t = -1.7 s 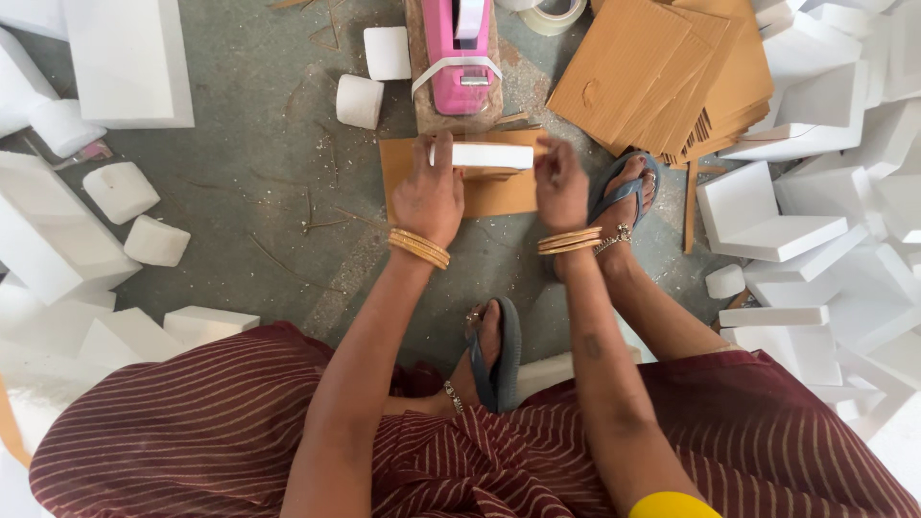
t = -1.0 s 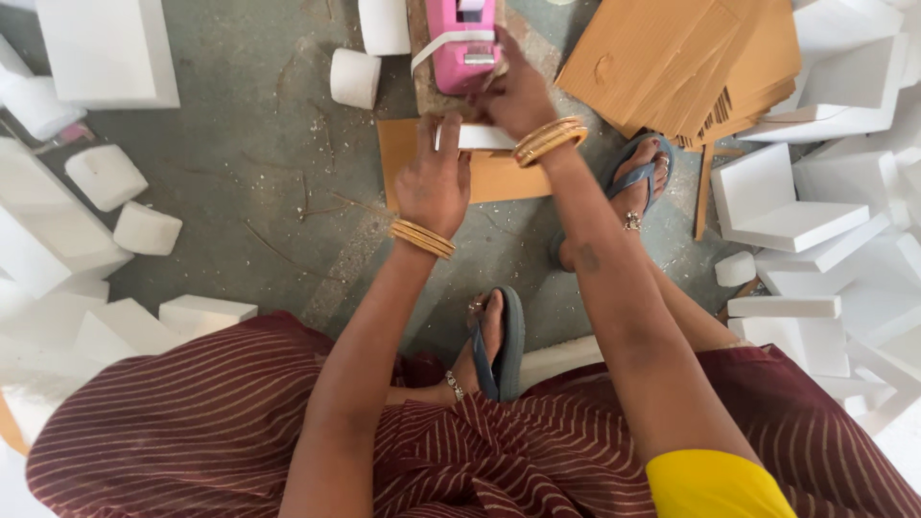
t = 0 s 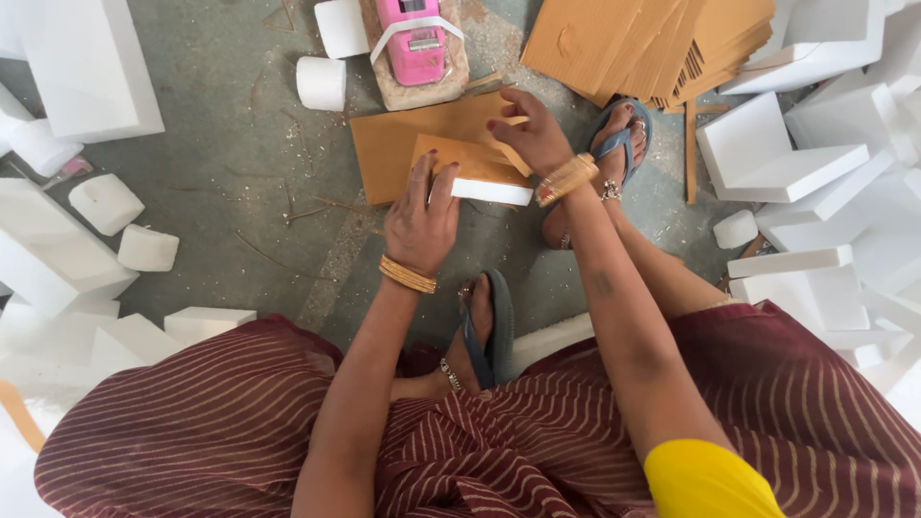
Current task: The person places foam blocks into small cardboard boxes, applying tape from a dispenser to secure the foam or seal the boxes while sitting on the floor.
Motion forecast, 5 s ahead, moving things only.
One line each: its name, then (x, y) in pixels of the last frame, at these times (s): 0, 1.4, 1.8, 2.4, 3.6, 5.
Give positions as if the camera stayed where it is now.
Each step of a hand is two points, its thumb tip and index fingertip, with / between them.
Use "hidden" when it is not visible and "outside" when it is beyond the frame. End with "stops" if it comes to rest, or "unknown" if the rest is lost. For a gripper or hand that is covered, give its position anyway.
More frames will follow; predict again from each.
white foam corner block lined with cardboard: (472, 174) (440, 172) (500, 150) hidden hidden hidden
white L-shaped foam block: hidden hidden hidden hidden outside (459, 149)
brown cardboard sheet: (427, 141) (427, 141) (427, 141) (427, 141) (427, 141) (386, 156)
left hand: (455, 196)/(450, 163) (403, 188)/(387, 169) (438, 207)/(425, 182) (423, 202)/(409, 181) (400, 226)/(389, 203) (385, 189)/(356, 168)
right hand: (489, 136)/(501, 92) (510, 199)/(513, 147) (580, 197)/(593, 128) outside (877, 389)/outside (496, 133)/(500, 99)

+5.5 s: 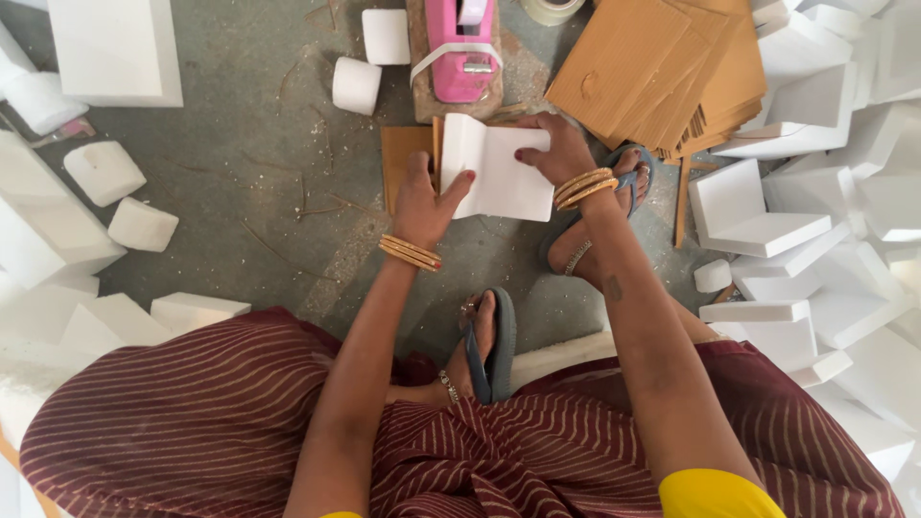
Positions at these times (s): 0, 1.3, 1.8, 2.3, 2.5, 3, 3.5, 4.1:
white L-shaped foam block: (492, 168) (490, 176) (468, 195) (466, 204) (460, 210) (453, 194) (467, 190) (469, 189)
brown cardboard sheet: (437, 152) (463, 167) (464, 147) (455, 149) (452, 151) (443, 153) hidden hidden
brown cardboard sheet: (406, 155) (406, 155) (406, 155) (479, 142) (468, 152) (523, 165) stops
left hand: (465, 173)/(430, 162) (436, 221)/(433, 183) (446, 186)/(438, 147) (444, 192)/(438, 160) (446, 193)/(442, 161) (427, 191)/(418, 159) (450, 173)/(448, 138) (455, 172)/(452, 136)
right hand: (518, 156)/(525, 120) (516, 213)/(538, 188) (477, 221)/(490, 207) (534, 156)/(557, 131) (520, 185)/(543, 154) (462, 198)/(475, 168) (475, 219)/(482, 226) (597, 83)/(644, 7)

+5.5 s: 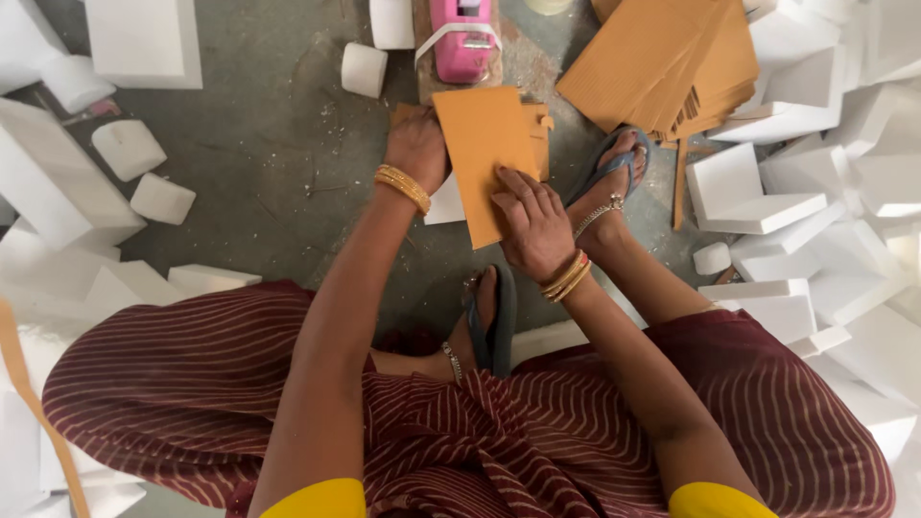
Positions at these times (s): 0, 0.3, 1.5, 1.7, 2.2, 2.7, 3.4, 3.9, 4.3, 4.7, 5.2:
white L-shaped foam block: (445, 194) (442, 193) (474, 145) (475, 142) (478, 133) (482, 136) (485, 138) (486, 139) (474, 139) (473, 141) (469, 146)
brown cardboard liner sheet: (486, 163) (487, 154) (476, 179) (470, 188) (469, 170) (483, 171) (492, 166) (486, 166) (478, 166) (474, 169) (483, 187)
left hand: (449, 139)/(449, 123) (442, 147)/(457, 116) (475, 131)/(475, 115) (491, 152)/(475, 115) (451, 152)/(462, 110) (456, 152)/(462, 116) (457, 152)/(462, 115) (459, 153)/(470, 114) (449, 159)/(436, 122) (450, 162)/(434, 134) (448, 163)/(432, 138)
right hand: (519, 222)/(502, 190) (511, 213)/(491, 179) (490, 180)/(501, 148) (475, 181)/(481, 157) (478, 171)/(476, 136) (467, 222)/(462, 174) (502, 175)/(520, 145) (482, 156)/(500, 115) (481, 150)/(502, 120) (480, 155)/(506, 125) (486, 158)/(516, 118)

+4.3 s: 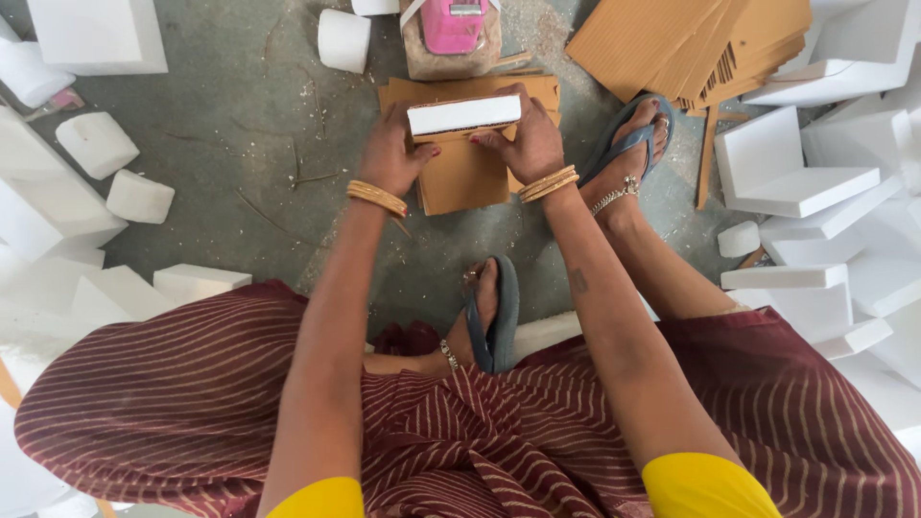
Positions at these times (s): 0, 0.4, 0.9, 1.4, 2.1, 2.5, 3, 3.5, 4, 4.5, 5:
left hand: (438, 146)/(420, 105) (440, 148)/(421, 117) (439, 145)/(420, 117) (443, 136)/(425, 103) (450, 133)/(447, 104) (445, 128)/(441, 87) (448, 126)/(443, 92) (447, 127)/(448, 95) (453, 130)/(454, 98) (449, 131)/(451, 98) (456, 143)/(459, 113)
right hand: (472, 137)/(496, 101) (472, 141)/(501, 104) (480, 142)/(513, 94) (486, 135)/(512, 100) (478, 137)/(503, 102) (490, 128)/(493, 96) outside/(486, 6) (480, 148)/(482, 149) (481, 140)/(523, 122) (499, 57)/(520, 2) (480, 88)/(508, 24)

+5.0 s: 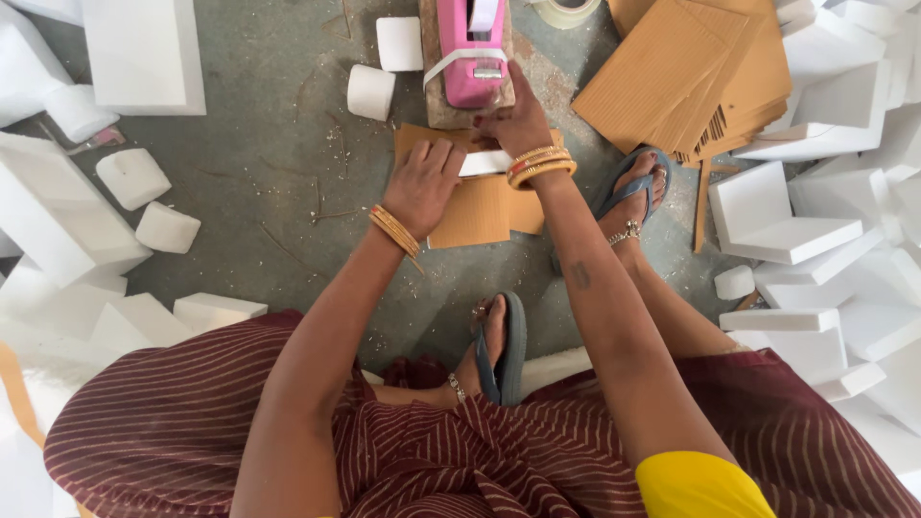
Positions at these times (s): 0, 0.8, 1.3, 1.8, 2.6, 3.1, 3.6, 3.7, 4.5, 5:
white L-shaped foam block: (475, 167) (487, 185) (490, 171) (468, 164) (453, 150) (477, 137) stops
brown cardboard liner sheet: (469, 210) (474, 221) (474, 215) (477, 201) (450, 175) (469, 177) (473, 183) (472, 181) stops
left hand: (457, 179)/(460, 151) (459, 186)/(467, 159) (466, 182)/(470, 149) (445, 179)/(429, 147) (482, 223)/(477, 205) (456, 152)/(443, 92) (458, 154)/(441, 114) (459, 156)/(441, 114) (454, 151)/(448, 126) (452, 150)/(453, 123)
right hand: (479, 127)/(506, 68) (497, 150)/(498, 135) (478, 189)/(500, 151) (485, 203)/(508, 179) (494, 153)/(479, 109) (491, 154)/(500, 82) (477, 161)/(513, 88) (479, 162)/(512, 90) (522, 75)/(507, 59) (488, 164)/(489, 162)

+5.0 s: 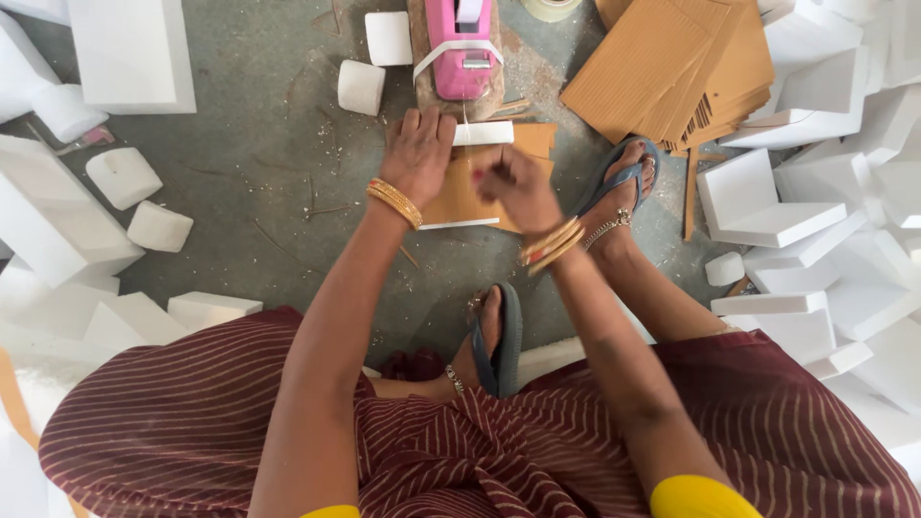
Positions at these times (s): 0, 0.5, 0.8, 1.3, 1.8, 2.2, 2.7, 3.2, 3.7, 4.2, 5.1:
white L-shaped foam block: (471, 141) (475, 140) (474, 141) (474, 150) (470, 152) (479, 182) (484, 190) (485, 189) (469, 177) (451, 163) (471, 153)
brown cardboard sheet: hidden hidden hidden hidden hidden (459, 155) (477, 169) (479, 169) (469, 156) hidden hidden
brown cardboard liner sheet: (460, 183) (461, 186) (463, 186) (468, 188) (467, 190) (478, 210) (478, 220) (479, 219) (474, 209) (465, 181) (476, 168)
left hand: (447, 154)/(447, 128) (447, 155)/(452, 125) (456, 155)/(452, 128) (446, 157)/(451, 140) (449, 157)/(453, 138) (459, 185)/(465, 159) (461, 190)/(466, 168) (460, 190)/(466, 165) (447, 187)/(443, 155) (451, 223)/(404, 158) (447, 165)/(432, 128)
right hand: (482, 166)/(483, 165) (470, 158)/(486, 167) (475, 164)/(512, 143) (479, 99)/(493, 46) (472, 107)/(496, 45) (477, 150)/(480, 96) (477, 161)/(497, 126) (480, 168)/(492, 137) (514, 156)/(512, 148) (487, 185)/(495, 148) (475, 35)/(482, 55)

